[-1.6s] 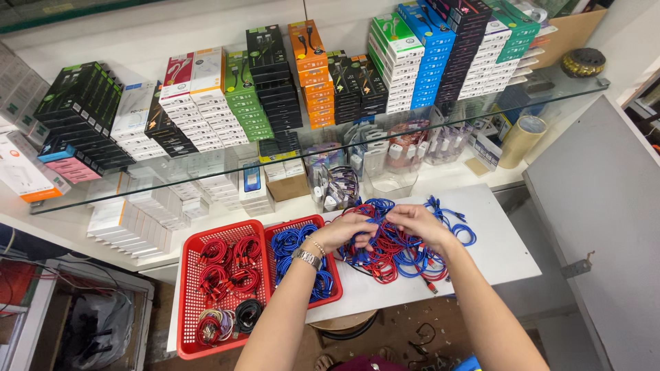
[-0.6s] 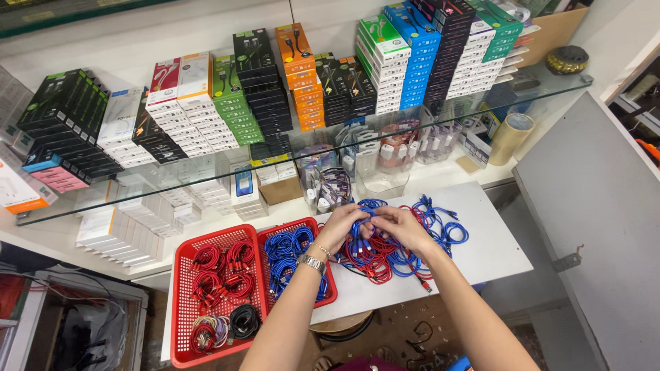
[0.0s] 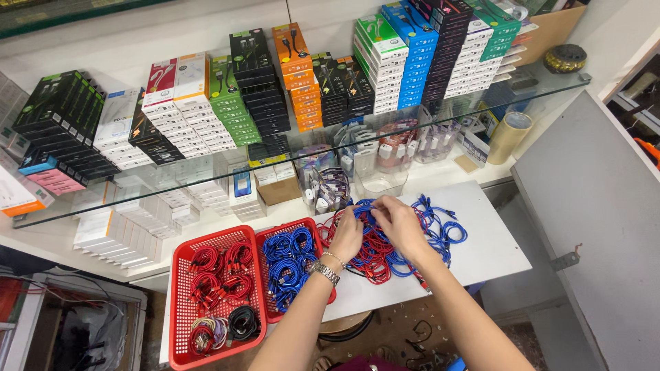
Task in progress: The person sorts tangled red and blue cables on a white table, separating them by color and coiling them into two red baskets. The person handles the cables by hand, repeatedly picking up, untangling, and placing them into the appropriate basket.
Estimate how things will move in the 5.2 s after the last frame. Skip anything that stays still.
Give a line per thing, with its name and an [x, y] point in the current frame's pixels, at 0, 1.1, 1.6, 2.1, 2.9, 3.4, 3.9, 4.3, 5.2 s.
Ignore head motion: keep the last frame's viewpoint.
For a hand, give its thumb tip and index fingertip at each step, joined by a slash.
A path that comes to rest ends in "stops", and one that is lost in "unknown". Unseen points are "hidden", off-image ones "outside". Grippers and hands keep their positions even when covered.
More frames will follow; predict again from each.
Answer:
blue charging cable: [363, 211] [325, 228] [277, 278] [273, 288] [282, 282] [282, 282] [282, 282] [282, 282] hidden
red charging cable: hidden hidden hidden hidden [349, 244] [359, 231] [350, 236] [356, 207] [377, 203]
left hand: [358, 220]/[356, 208] [317, 231]/[323, 225] [274, 287]/[266, 279] [263, 296]/[261, 293] [339, 244]/[336, 242] [350, 217]/[359, 222] [335, 223]/[348, 226] [353, 215]/[357, 212] [344, 209]/[349, 216]
right hand: [374, 213]/[375, 208] [335, 227]/[333, 225] [287, 277]/[293, 266] [284, 288]/[287, 276] [363, 252]/[366, 247] [377, 223]/[375, 219] [369, 226]/[361, 231] [366, 201]/[358, 192] [426, 201]/[416, 206]

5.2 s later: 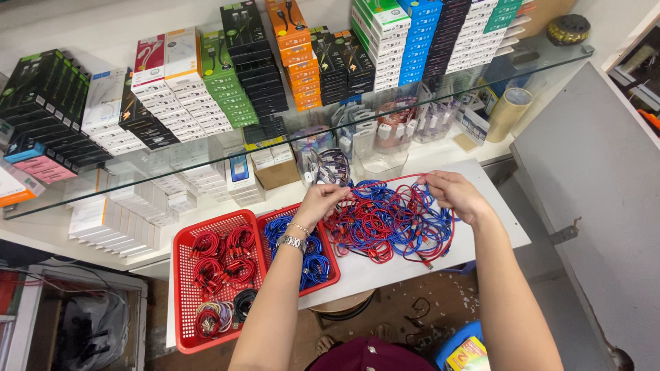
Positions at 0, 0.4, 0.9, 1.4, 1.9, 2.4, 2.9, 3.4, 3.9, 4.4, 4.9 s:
red charging cable: [379, 182] [362, 199] [357, 201] [368, 183] [378, 187] [392, 172] [369, 193] [390, 192] [359, 187] [379, 195] [373, 204]
left hand: [346, 189]/[351, 197] [360, 194]/[360, 203] [351, 195]/[355, 205] [346, 197]/[350, 210] [355, 210]/[357, 227] [373, 191]/[375, 208] [367, 170]/[376, 173] [381, 193]/[387, 208] [364, 176]/[369, 175] [374, 185]/[380, 191] [369, 191]/[374, 204]
right hand: [429, 179]/[419, 185] [370, 201]/[369, 206] [371, 203]/[366, 193] [397, 176]/[395, 171] [425, 160]/[419, 164] [435, 157]/[426, 161] [368, 231]/[361, 242] [412, 175]/[411, 184] [382, 224]/[373, 235] [405, 183]/[403, 189] [390, 192]/[382, 202]

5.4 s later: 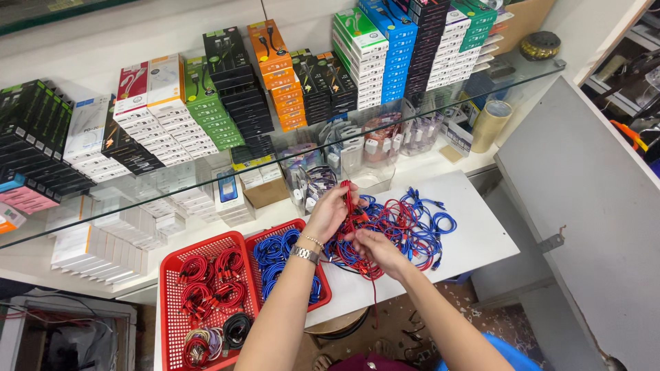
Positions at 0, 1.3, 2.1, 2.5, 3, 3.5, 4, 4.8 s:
red charging cable: [350, 208] [361, 223] [354, 216] [366, 222] [377, 228] [379, 224] [377, 222] [285, 245]
left hand: [343, 187]/[354, 191] [358, 208]/[359, 222] [352, 201]/[357, 213] [365, 209]/[367, 216] [370, 221]/[379, 215] [382, 222]/[378, 215] [369, 220]/[362, 210] [272, 253]/[268, 254]
right hand: [357, 232]/[347, 240] [393, 204]/[387, 205] [357, 219]/[355, 216] [368, 221]/[362, 216] [390, 227]/[379, 216] [386, 222]/[387, 215] [387, 219]/[384, 211] [298, 240]/[295, 233]

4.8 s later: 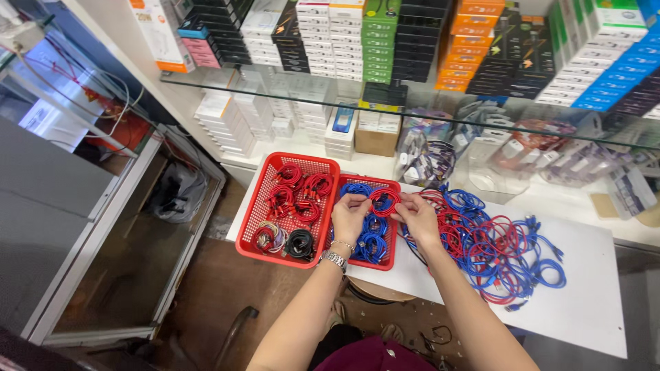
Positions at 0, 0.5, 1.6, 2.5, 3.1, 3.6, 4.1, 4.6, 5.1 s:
red charging cable: [383, 201] [308, 205] stops
left hand: [369, 201]/[365, 200] [296, 201]/[294, 201] [373, 192]/[374, 191] [453, 231]/[452, 229] [444, 240]/[440, 232] [462, 231]/[458, 232] [446, 227]/[445, 224] [461, 255]/[456, 247] [454, 203]/[461, 208]
right hand: [398, 205]/[397, 196] [319, 205]/[323, 197] [376, 198]/[375, 197] [467, 271]/[476, 262] [486, 253]/[484, 243] [498, 240]/[498, 234] [515, 267]/[532, 253] [519, 270]/[527, 267] [461, 230]/[467, 213]

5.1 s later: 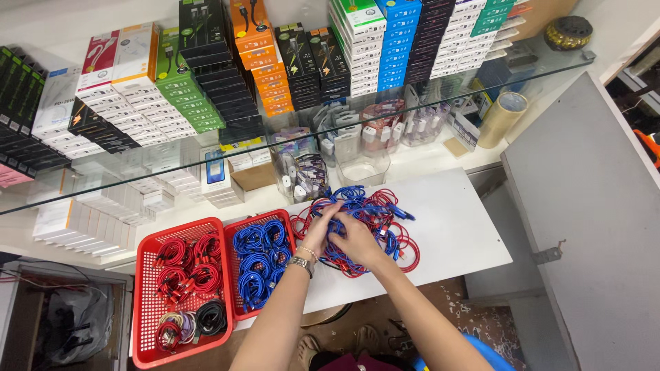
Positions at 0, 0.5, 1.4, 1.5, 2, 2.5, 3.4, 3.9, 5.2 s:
red charging cable: hidden hidden [406, 237] [407, 219] [318, 217] [337, 208] [322, 210] [325, 206] [285, 222]
tangled bunch of red and blue cables: [356, 229] [346, 236] [352, 229] [352, 231] [348, 241] stops
left hand: [329, 207]/[339, 208] [301, 213]/[309, 208] [338, 231]/[334, 231] [340, 230]/[338, 231] [304, 210]/[316, 211] [287, 216]/[294, 216] [313, 211]/[317, 208] [293, 206]/[297, 203] [255, 198]/[277, 204]
right hand: [335, 233]/[334, 215] [365, 218]/[362, 208] [410, 222]/[412, 226] [409, 204]/[411, 208] [354, 225]/[352, 219] [381, 196]/[385, 194] [336, 215]/[338, 214] [354, 218]/[355, 227] [333, 199]/[329, 207]

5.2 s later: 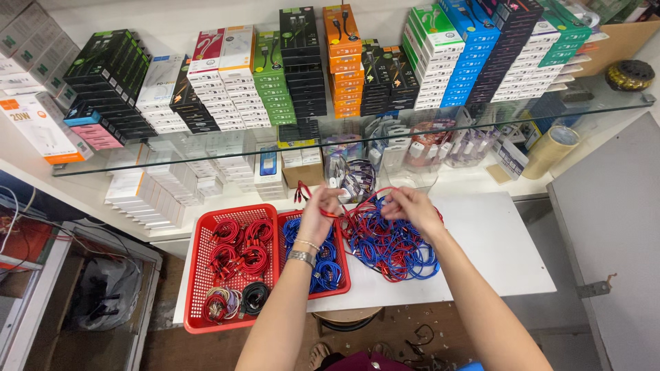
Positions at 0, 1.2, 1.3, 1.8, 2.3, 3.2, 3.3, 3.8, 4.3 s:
red charging cable: [345, 209] [354, 197] [350, 197] [355, 189] [351, 204] [353, 209] [356, 210] [374, 189] [407, 184]
left hand: [323, 183]/[342, 192] [360, 187]/[371, 196] [353, 176]/[368, 186] [308, 166]/[327, 165] [389, 202]/[388, 199] [338, 175]/[357, 172] [342, 176]/[358, 171] [334, 198]/[337, 198] [383, 199]/[384, 217]
right hand: [391, 195]/[385, 203] [396, 175]/[384, 177] [376, 208]/[367, 198] [425, 209]/[416, 217] [391, 224]/[382, 234] [400, 219]/[397, 202] [373, 229]/[369, 220] [425, 182]/[415, 191] [445, 173]/[435, 182]

